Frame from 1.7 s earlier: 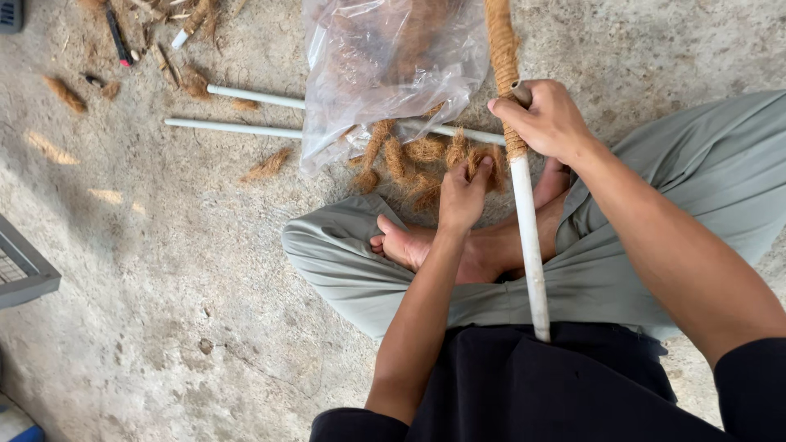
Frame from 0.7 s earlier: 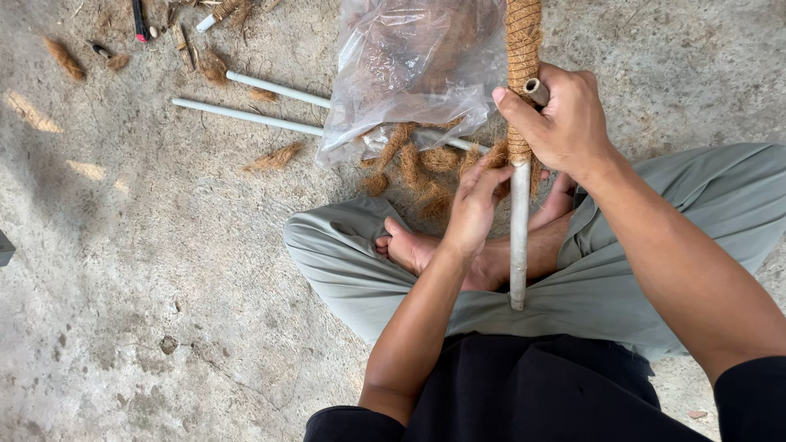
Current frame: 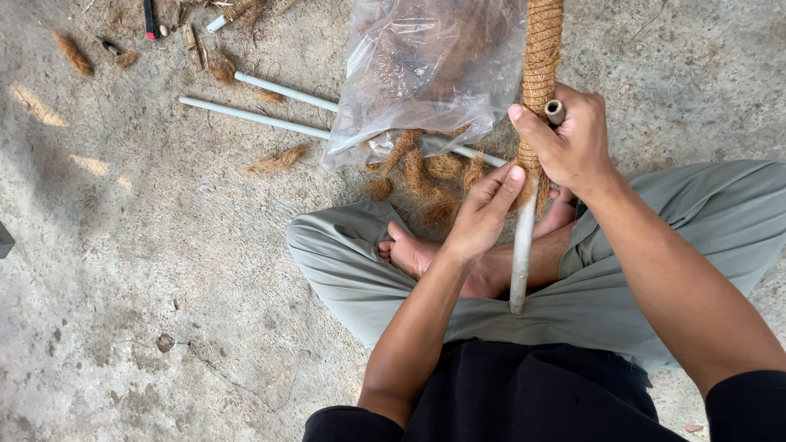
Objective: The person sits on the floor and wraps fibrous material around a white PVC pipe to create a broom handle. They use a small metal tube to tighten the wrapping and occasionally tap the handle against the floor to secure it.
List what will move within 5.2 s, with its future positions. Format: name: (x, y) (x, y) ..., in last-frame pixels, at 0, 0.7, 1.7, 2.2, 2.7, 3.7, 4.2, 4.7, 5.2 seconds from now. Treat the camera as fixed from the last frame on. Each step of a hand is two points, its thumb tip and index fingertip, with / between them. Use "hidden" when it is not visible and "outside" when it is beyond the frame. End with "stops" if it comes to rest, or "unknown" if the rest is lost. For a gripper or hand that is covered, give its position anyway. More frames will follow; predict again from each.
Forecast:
white PVC pipe wrapped in coconut fiber: (534, 123) (552, 121) (578, 121) (567, 121) (540, 129) (538, 137) (559, 133) (558, 147) (546, 160)
small hollow tube: (555, 112) (579, 126) (607, 127) (592, 129) (565, 129) (564, 140) (574, 151) (565, 164) (560, 172)
clump of brown coconut fiber: (528, 188) (516, 190) (486, 186) (490, 196) (494, 206) (495, 210) (498, 187) (499, 200) (499, 208)
left hand: (517, 171)/(544, 172) (556, 185)/(548, 179) (526, 190)/(505, 149) (523, 181)/(494, 161) (523, 196)/(521, 199) (541, 213)/(526, 216) (529, 183)/(503, 167) (512, 192)/(506, 175) (517, 209)/(502, 188)
right hand: (516, 110)/(532, 125) (527, 132)/(529, 135) (554, 122)/(553, 124) (535, 124)/(536, 129) (516, 138)/(522, 145) (515, 144)/(519, 148) (522, 184)/(523, 152) (523, 191)/(526, 167) (519, 202)/(519, 181)

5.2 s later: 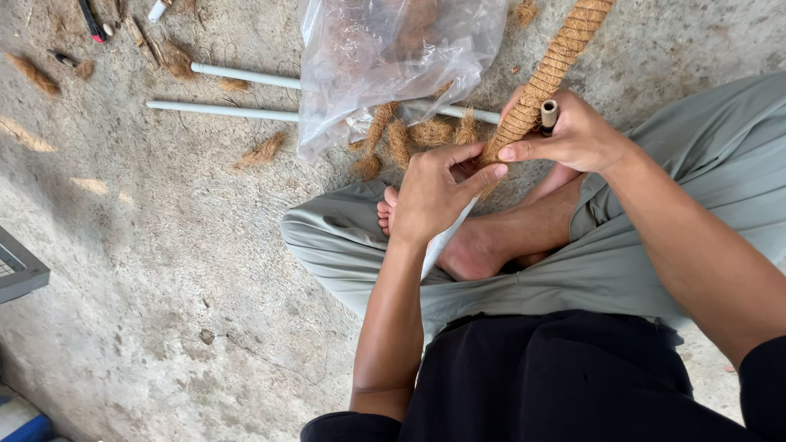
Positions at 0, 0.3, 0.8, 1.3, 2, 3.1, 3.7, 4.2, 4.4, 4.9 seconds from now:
white PVC pipe wrapped in coconut fiber: (531, 104) (523, 107) (511, 108) (509, 108) (509, 110) (517, 107) stops
small hollow tube: (549, 114) (541, 119) (527, 122) (530, 124) (529, 117) (511, 137) (516, 131) (514, 128) (515, 127) (537, 121)
clump of brown coconut fiber: (483, 172) (477, 174) (471, 170) (474, 170) (477, 164) (475, 139) (469, 157) stops
left hand: (502, 171)/(485, 146) (502, 175)/(480, 143) (497, 171)/(480, 165) (495, 180)/(492, 171) (487, 175)/(475, 148) (462, 148)/(455, 142) (451, 145)/(446, 141) (460, 155)/(453, 152) (456, 157)/(447, 155) (461, 147)/(475, 153)
right hand: (506, 158)/(504, 133) (501, 156)/(494, 130) (485, 160)/(487, 130) (489, 153)/(483, 136) (486, 143)/(490, 135) (472, 154)/(484, 133) (475, 147)/(478, 146) (473, 152)/(474, 145) (474, 151)/(477, 144) (492, 153)/(488, 131)

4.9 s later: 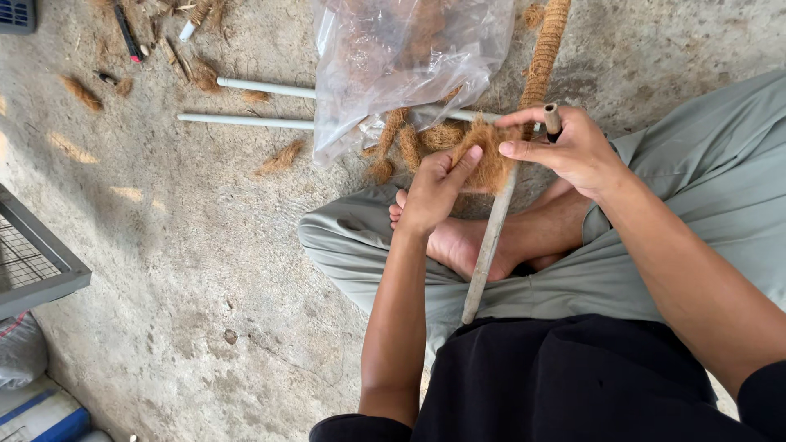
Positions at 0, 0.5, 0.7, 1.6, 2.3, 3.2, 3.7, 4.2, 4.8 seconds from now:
white PVC pipe wrapped in coconut fiber: (532, 102) (535, 101) (538, 103) (537, 102) (528, 93) (516, 55) (523, 52) (524, 53) (515, 72)
small hollow tube: (553, 119) (528, 137) (527, 144) (534, 134) (545, 94) (539, 40) (548, 41) (554, 38) (543, 82)
clump of brown coconut fiber: (489, 157) (489, 144) (496, 156) (490, 135) (466, 145) (487, 122) (498, 128) (502, 137) (507, 177)
left hand: (475, 148)/(490, 152) (477, 146)/(490, 138) (497, 147)/(504, 130) (482, 132)/(483, 119) (479, 141)/(479, 138) (490, 137)/(502, 99) (489, 145)/(501, 104) (479, 134)/(508, 98) (548, 165)/(553, 161)
right hand: (506, 153)/(503, 131) (494, 150)/(486, 140) (496, 163)/(489, 156) (500, 139)/(489, 137) (511, 98)/(525, 116) (491, 47)/(508, 70) (501, 42)/(513, 60) (502, 40)/(514, 63) (487, 92)/(498, 96)

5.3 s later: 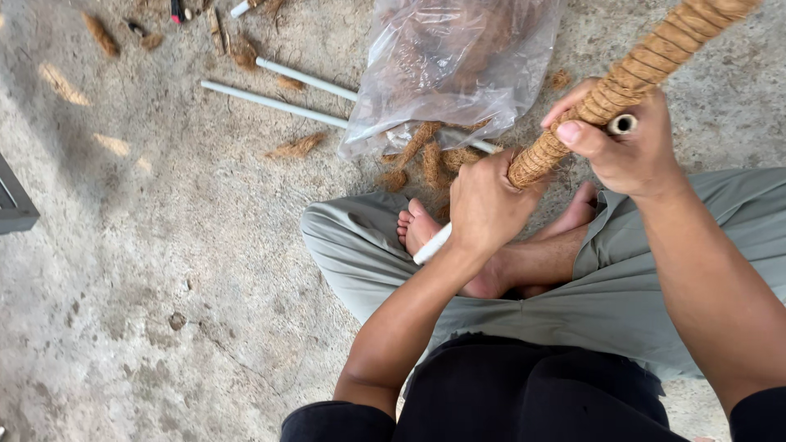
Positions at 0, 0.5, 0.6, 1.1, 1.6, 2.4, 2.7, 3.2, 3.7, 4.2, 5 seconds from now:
white PVC pipe wrapped in coconut fiber: (583, 119) (581, 122) (573, 124) (557, 125) (552, 126) (566, 127) (571, 133) (611, 142) (590, 149) (529, 130) (513, 134)
small hollow tube: (623, 125) (613, 133) (601, 132) (581, 131) (573, 132) (600, 120) (604, 134) (664, 136) (624, 156) (624, 131) (543, 128)
clump of brown coconut fiber: (513, 182) (516, 189) (516, 190) (523, 201) (514, 190) (536, 205) (527, 218) (527, 202) (519, 197) (515, 203) (510, 213)
left hand: (549, 175)/(528, 168) (562, 203)/(551, 194) (564, 205)/(546, 200) (510, 155)/(536, 195) (562, 191)/(562, 183) (524, 187)/(550, 201) (527, 205)/(543, 189) (568, 207)/(529, 182) (546, 199)/(520, 182) (522, 173)/(514, 170) (520, 198)/(537, 188)
right hand: (563, 128)/(557, 131) (552, 160)/(544, 129) (538, 149)/(537, 140) (525, 147)/(528, 142) (521, 148)/(528, 146) (540, 138)/(544, 136) (544, 155)/(544, 154) (589, 165)/(582, 153) (550, 173)/(549, 164) (585, 114)/(588, 151) (500, 153)/(498, 154)

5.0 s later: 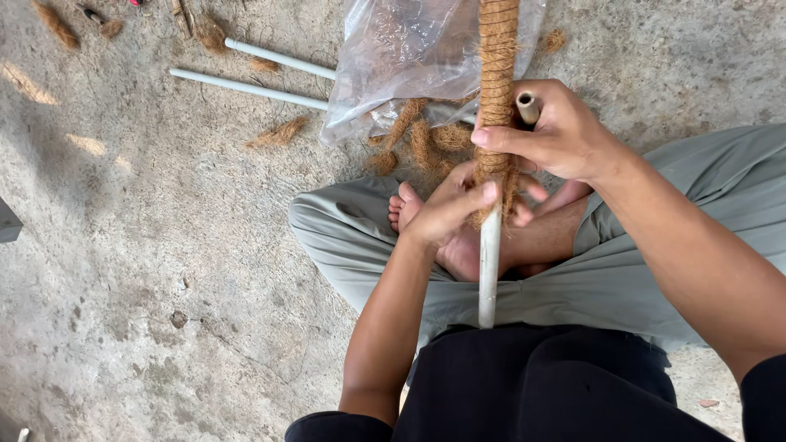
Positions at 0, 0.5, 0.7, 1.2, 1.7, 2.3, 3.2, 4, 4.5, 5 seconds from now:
white PVC pipe wrapped in coconut fiber: (496, 117) (553, 101) (574, 83) (523, 74) (535, 72) (533, 74) (557, 68) (559, 63) (558, 65) (560, 59)
small hollow tube: (528, 108) (591, 77) (614, 62) (545, 106) (556, 100) (558, 94) (576, 84) stops
clump of brown coconut fiber: (497, 203) (473, 163) (455, 141) (471, 119) (484, 119) (488, 122) (497, 106) (488, 117) (493, 120) (467, 112)
left hand: (507, 188)/(525, 172) (479, 167)/(493, 153) (454, 143)/(453, 126) (456, 129)/(456, 87) (465, 137)/(470, 117) (473, 134)/(468, 127) (482, 122)/(473, 113) (478, 109)/(477, 107) (483, 117)/(479, 108) (462, 99)/(476, 101)
right hand: (483, 139)/(481, 139) (545, 125)/(543, 119) (547, 104)/(549, 98) (479, 131)/(481, 118) (479, 134)/(483, 117) (485, 128)/(488, 114) (500, 106)/(502, 94) (503, 109)/(506, 88) (507, 104)/(509, 86) (509, 105)/(508, 89)

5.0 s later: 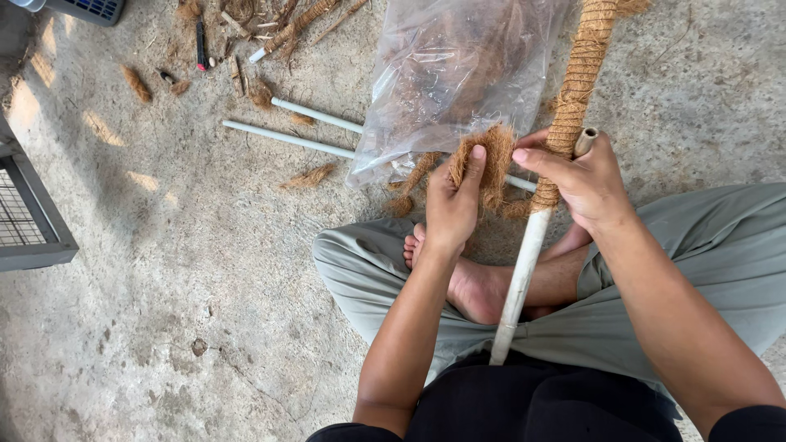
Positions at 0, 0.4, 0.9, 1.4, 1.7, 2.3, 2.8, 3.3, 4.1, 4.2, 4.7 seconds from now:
white PVC pipe wrapped in coconut fiber: (566, 123) (565, 121) (563, 122) (561, 122) (572, 122) (575, 121) (571, 116) (570, 122) (572, 121) (571, 121) (609, 110)
small hollow tube: (585, 142) (581, 142) (581, 143) (579, 143) (589, 137) (594, 141) (589, 148) (596, 142) (597, 151) (594, 152) (636, 128)
clump of brown coconut fiber: (485, 161) (494, 160) (492, 162) (487, 165) (499, 166) (478, 147) (507, 147) (509, 183) (512, 179) (510, 179) (496, 140)
left hand: (481, 150)/(494, 153) (498, 155)/(505, 154) (501, 159)/(504, 159) (485, 157)/(500, 156) (502, 161)/(512, 157) (475, 143)/(490, 126) (513, 166)/(521, 131) (522, 153)/(545, 110) (497, 145)/(518, 137) (496, 149)/(530, 148) (494, 132)/(509, 93)
right hand: (522, 157)/(522, 145) (517, 164)/(526, 147) (518, 160)/(522, 149) (515, 161)/(519, 153) (535, 128)/(539, 138) (525, 145)/(527, 108) (514, 167)/(513, 139) (527, 176)/(526, 136) (519, 179)/(515, 151) (520, 179)/(516, 149) (554, 130)/(550, 125)

